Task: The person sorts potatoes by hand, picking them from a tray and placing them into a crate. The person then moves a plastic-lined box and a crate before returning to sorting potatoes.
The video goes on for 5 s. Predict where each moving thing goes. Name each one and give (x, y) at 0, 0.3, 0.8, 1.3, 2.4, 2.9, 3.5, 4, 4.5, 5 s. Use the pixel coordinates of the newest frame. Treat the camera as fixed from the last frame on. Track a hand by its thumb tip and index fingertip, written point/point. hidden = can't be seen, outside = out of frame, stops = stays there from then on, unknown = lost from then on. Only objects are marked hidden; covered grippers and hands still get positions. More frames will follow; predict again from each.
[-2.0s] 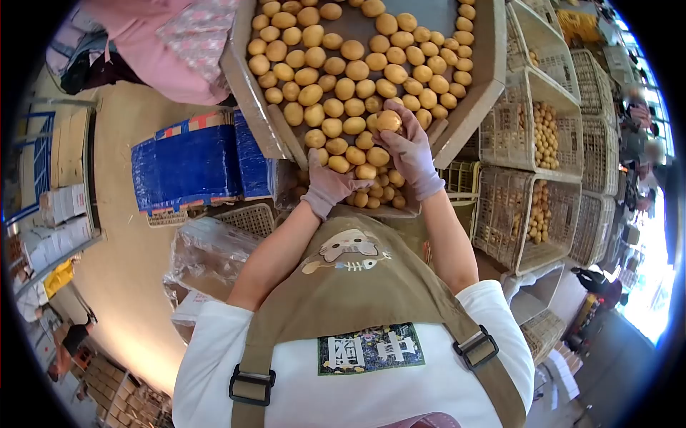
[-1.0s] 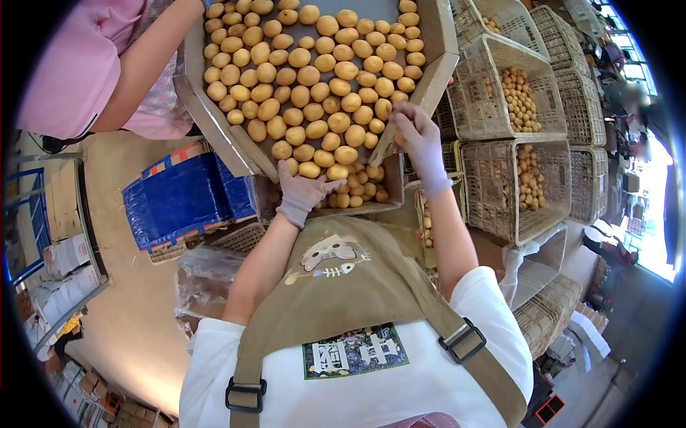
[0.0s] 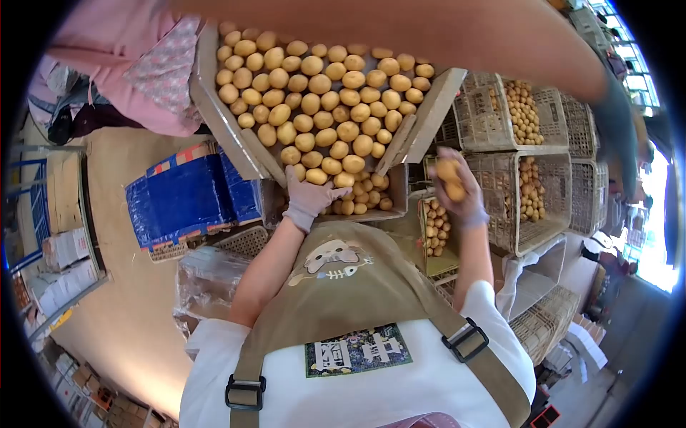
plastic-lined cardboard box: (214, 284) (214, 284) (214, 284) (214, 284) (220, 291) (229, 302) (300, 245) (312, 199) (305, 197) (305, 197)
left hand: (291, 161)/(328, 153) (292, 161)/(326, 152) (305, 181)/(310, 170) (284, 156)/(316, 151) (241, 272)/(238, 276) (257, 319)/(257, 322) (289, 294)/(287, 287) (300, 237)/(309, 229) (299, 164)/(325, 170) (291, 163)/(324, 155)
right hand: (463, 166)/(445, 150) (438, 185)/(441, 171) (352, 155)/(343, 134) (313, 170)/(303, 145) stops

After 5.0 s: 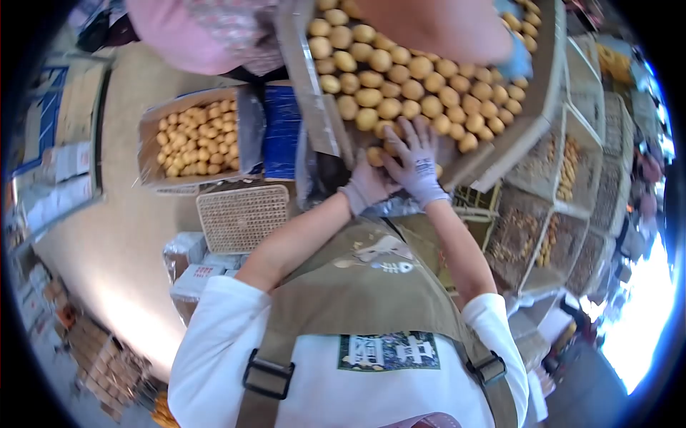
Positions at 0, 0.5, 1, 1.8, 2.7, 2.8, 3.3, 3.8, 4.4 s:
plastic-lined cardboard box: (354, 184) (354, 184) (379, 190) (390, 195) stops
left hand: (361, 144)/(395, 148) (363, 145)/(397, 154) (362, 147)/(394, 154) (380, 155)/(392, 156) (364, 145)/(390, 142) (367, 146)/(390, 145) (366, 146)/(390, 144) stops
right hand: (387, 157)/(388, 132) (430, 177)/(436, 160) (412, 217)/(410, 209) (421, 165)/(418, 148) (437, 128)/(437, 114) (426, 128)/(423, 116) (530, 152)/(549, 136) (466, 82)/(471, 61) (375, 155)/(380, 135)

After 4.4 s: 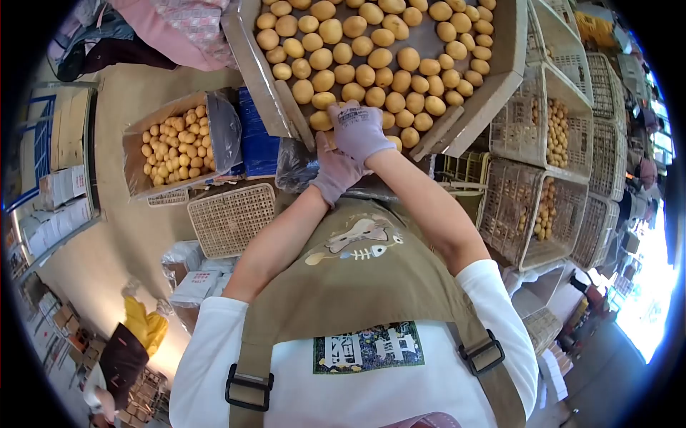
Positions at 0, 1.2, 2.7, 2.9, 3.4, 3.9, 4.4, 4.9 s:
large yellow potato: hidden hidden hidden hidden hidden (385, 56) (412, 77) (664, 234)
left hand: (321, 130)/(360, 122) (330, 134)/(342, 137) (317, 123)/(356, 124) (313, 123)/(356, 124) (313, 123)/(359, 126) (312, 123)/(358, 126) (310, 123)/(356, 123) (312, 121)/(361, 119)
right hand: (331, 133)/(336, 112) (392, 131)/(399, 110) (414, 104)/(413, 93) (425, 104)/(418, 93) (391, 78)/(389, 67) (389, 76)/(377, 62) (396, 89)/(412, 60) unknown

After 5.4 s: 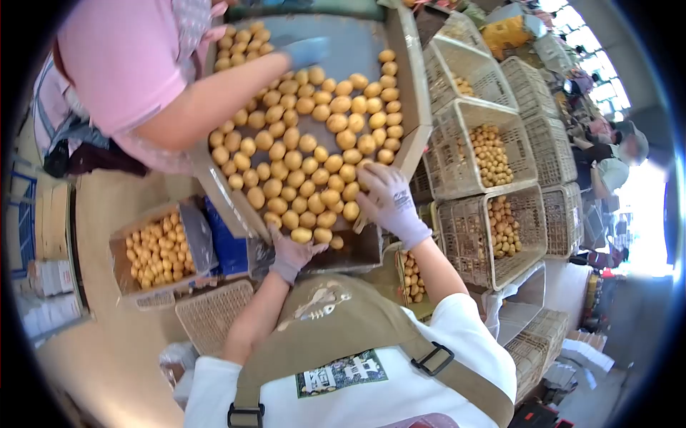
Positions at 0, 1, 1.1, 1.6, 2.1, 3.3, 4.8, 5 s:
yellow potato: hidden hidden hidden (324, 171) (340, 166) (395, 190) hidden hidden
right hand: (363, 194)/(365, 172) (319, 174)/(318, 161) (321, 174)/(318, 162) (320, 171)/(319, 153) (355, 163)/(342, 152) (378, 196)/(407, 185) (280, 220)/(267, 201) (279, 222)/(267, 202)

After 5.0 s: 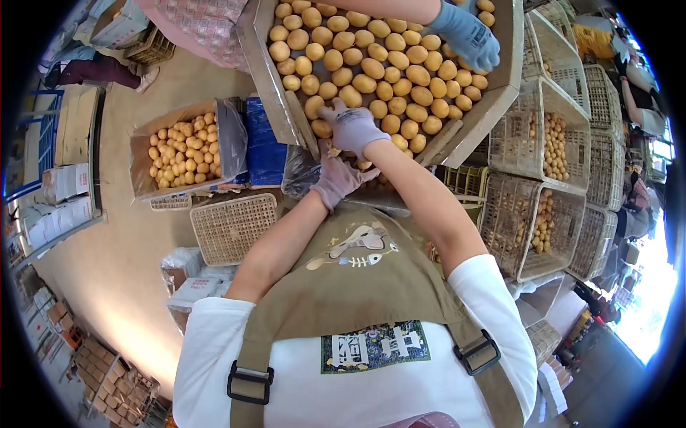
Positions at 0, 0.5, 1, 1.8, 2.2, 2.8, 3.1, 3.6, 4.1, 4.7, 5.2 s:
yellow potato: hidden (416, 74) (499, 139) hidden hidden hidden hidden hidden hidden hidden hidden
yellow potato: hidden hidden hidden (441, 68) (416, 67) (505, 150) hidden hidden hidden hidden hidden
left hand: (321, 136)/(359, 137) (321, 136)/(356, 137) (334, 133)/(363, 130) (321, 135)/(367, 130) (320, 135)/(360, 135) (329, 130)/(365, 131) (338, 130)/(371, 130) (325, 133)/(358, 133) (325, 139)/(361, 135) (314, 143)/(355, 137) (343, 151)/(363, 145)
right hand: (332, 137)/(325, 113) (415, 89)/(420, 65) (489, 145)/(508, 131) (438, 75)/(435, 63) (411, 76)/(426, 64) (498, 150)/(519, 148) (561, 197)/(554, 183) (420, 165)/(425, 150) (368, 155)/(364, 140) (342, 154)/(338, 142) (393, 150)/(396, 130)

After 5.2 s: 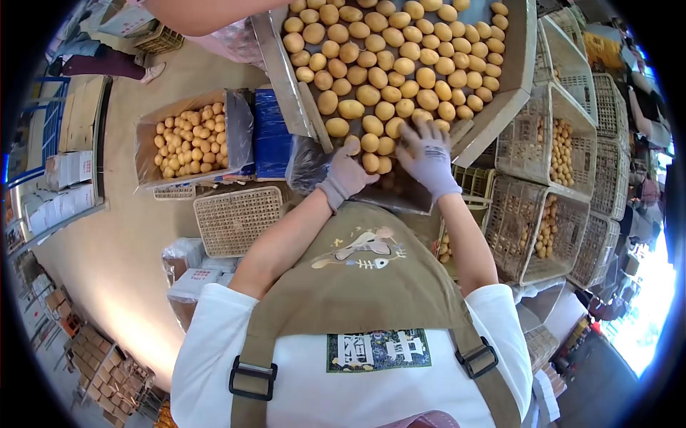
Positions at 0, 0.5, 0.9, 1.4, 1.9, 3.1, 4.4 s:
left hand: (354, 144)/(373, 140) (338, 129)/(361, 135) (346, 127)/(384, 130) (345, 127)/(381, 125) (342, 128)/(377, 127) (349, 131)/(374, 131) (341, 126)/(372, 129)
right hand: (404, 145)/(408, 125) (401, 142)/(404, 120) (387, 102)/(389, 86) (508, 120)/(523, 107) (415, 127)/(415, 110) (432, 120)/(441, 102) (437, 93)/(450, 80)

